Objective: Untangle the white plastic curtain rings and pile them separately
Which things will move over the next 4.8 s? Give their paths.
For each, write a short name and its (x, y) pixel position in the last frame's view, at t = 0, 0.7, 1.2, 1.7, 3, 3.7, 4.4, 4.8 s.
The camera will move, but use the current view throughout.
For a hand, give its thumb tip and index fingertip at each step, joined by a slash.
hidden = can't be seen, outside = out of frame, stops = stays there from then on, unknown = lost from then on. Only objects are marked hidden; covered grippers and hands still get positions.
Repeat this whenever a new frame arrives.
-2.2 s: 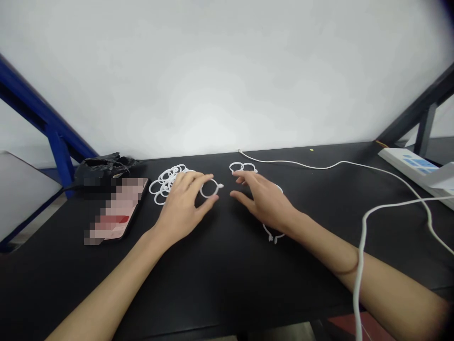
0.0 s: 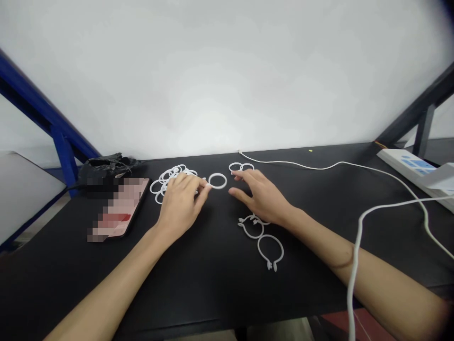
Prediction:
white curtain ring: (218, 181) (210, 172) (206, 166) stops
white curtain ring: (247, 168) (251, 173) (234, 178) (227, 185) (227, 182) (216, 176) stops
white curtain ring: (236, 167) (236, 167) (236, 167) (236, 167) (236, 167) (236, 173) (226, 178) (201, 173)
left hand: (209, 186)/(206, 191) (183, 176)/(181, 175) (189, 178)/(186, 175) (199, 184)/(190, 167) (202, 189)/(200, 166) (209, 190)/(203, 166) (218, 182)/(220, 179) (196, 172)/(196, 174)
right hand: (231, 191)/(231, 173) (261, 172)/(257, 170) (246, 178)/(242, 178) (238, 184)/(234, 185) (235, 186)/(231, 186) (240, 178)/(238, 178) (234, 191)/(228, 182) (248, 223)/(245, 206)

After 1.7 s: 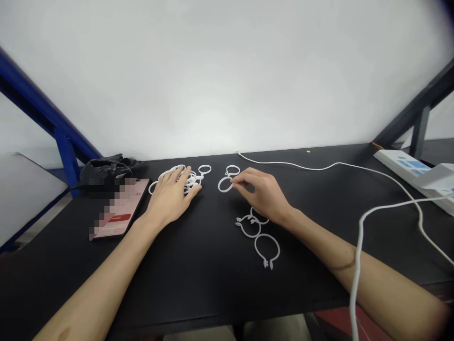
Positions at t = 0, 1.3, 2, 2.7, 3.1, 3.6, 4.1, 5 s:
white curtain ring: (225, 185) (226, 183) (215, 176) stops
white curtain ring: (233, 170) (233, 170) (236, 173) (224, 179) (200, 173) hidden hidden hidden
white curtain ring: (260, 215) (260, 215) (260, 215) (260, 215) (260, 215) (253, 187) (238, 181) (239, 177)
white curtain ring: (250, 225) (250, 225) (250, 225) (250, 225) (250, 225) (250, 225) (250, 225) (246, 206)
left hand: (198, 185)/(190, 168) (201, 189)/(199, 167) (208, 190)/(202, 167) (216, 182)/(219, 179) (195, 173)/(195, 174) (185, 172)/(180, 165) (231, 200)/(234, 191) (238, 207)/(241, 205)
right hand: (236, 184)/(232, 185) (233, 186)/(229, 186) (238, 179)/(237, 179) (231, 190)/(226, 182) (245, 222)/(243, 205) (244, 193)/(242, 191) (243, 182)/(243, 180) (250, 174)/(246, 174)

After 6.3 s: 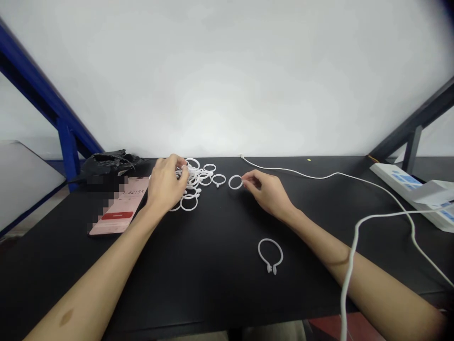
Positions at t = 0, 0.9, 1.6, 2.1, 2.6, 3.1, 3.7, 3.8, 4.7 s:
white curtain ring: (236, 182) (234, 202) (219, 188) (217, 190) (217, 190) (217, 190) (217, 190) (217, 190) hidden
white curtain ring: (270, 253) (271, 253) (232, 192) (235, 197) (229, 194) (227, 196) (228, 190) (228, 190) (215, 197)
left hand: (187, 166)/(189, 166) (214, 183)/(206, 170) (214, 182)/(206, 167) (216, 194)/(218, 196) (231, 200)/(230, 182) (237, 206)/(233, 191) (204, 170)/(196, 155) (195, 168)/(184, 157) (205, 174)/(197, 163)
right hand: (247, 182)/(245, 182) (250, 242)/(242, 208) (222, 189)/(221, 180) (241, 205)/(226, 200) (234, 191)/(231, 190) (233, 192)/(232, 195) (234, 187)/(235, 189) (234, 188)/(234, 190) (223, 197)/(224, 194)

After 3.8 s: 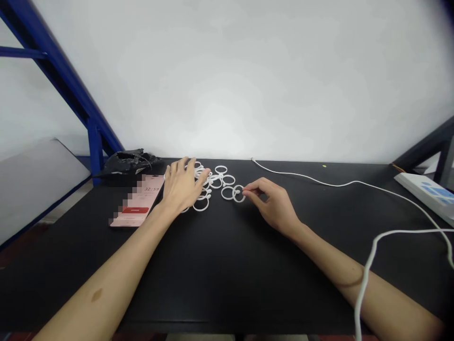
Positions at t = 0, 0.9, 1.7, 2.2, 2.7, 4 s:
white curtain ring: (239, 193) (226, 199) hidden hidden hidden hidden
left hand: (207, 169)/(197, 159) (216, 176)/(209, 165) (214, 178)/(208, 169) (219, 183)/(212, 168) (218, 182)/(210, 169) (229, 181)/(228, 183)
right hand: (246, 191)/(245, 193) (233, 199)/(235, 196) (216, 183)/(222, 167) (229, 188)/(233, 170) (239, 197)/(242, 180) (241, 198)/(238, 186)

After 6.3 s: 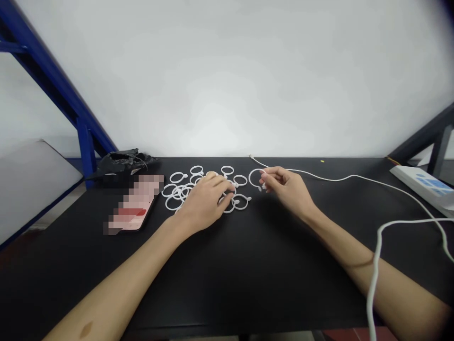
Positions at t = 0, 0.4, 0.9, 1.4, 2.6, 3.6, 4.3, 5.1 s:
white curtain ring: (257, 178) (279, 181) stops
white curtain ring: (240, 202) (240, 202) (243, 197) (243, 193) (243, 197) (259, 176) (286, 181) (296, 186)
white curtain ring: hidden hidden hidden hidden hidden hidden (237, 193) (253, 212)
left hand: (232, 193)/(234, 193) (240, 211)/(239, 207) (236, 204)/(239, 201) (238, 193)/(241, 188) (234, 189)/(243, 186) (239, 196)/(234, 187) (236, 201)/(236, 206) (251, 203)/(237, 218)
right hand: (261, 174)/(260, 175) (282, 171)/(278, 171) (252, 200)/(248, 202) (248, 204)/(243, 206) (249, 194)/(249, 207) (260, 179)/(261, 184) (282, 175)/(281, 177) (263, 202)/(264, 226)

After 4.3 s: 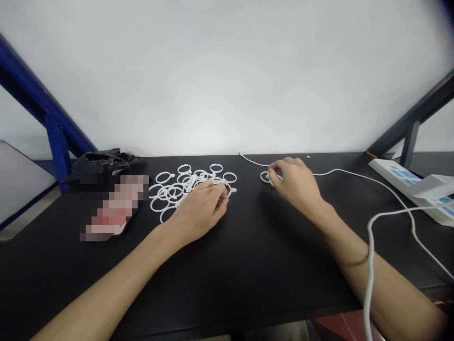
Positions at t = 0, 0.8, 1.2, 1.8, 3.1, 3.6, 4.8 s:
white curtain ring: (224, 190) (241, 209) (242, 202) (279, 170) (279, 175) (276, 178) (280, 176)
white curtain ring: (230, 177) (230, 177) (230, 177) (230, 177) (230, 177) hidden (251, 209)
left hand: (223, 199)/(223, 204) (235, 200)/(224, 216) (227, 191)/(222, 209) (234, 200)/(241, 199) (263, 188)/(262, 174) (242, 180)/(237, 179) (254, 203)/(250, 221)
right hand: (269, 171)/(268, 173) (246, 199)/(249, 222) (254, 199)/(255, 218) (280, 175)/(279, 176) (279, 179)/(279, 179) (280, 181)/(277, 180) (260, 208)/(258, 217)

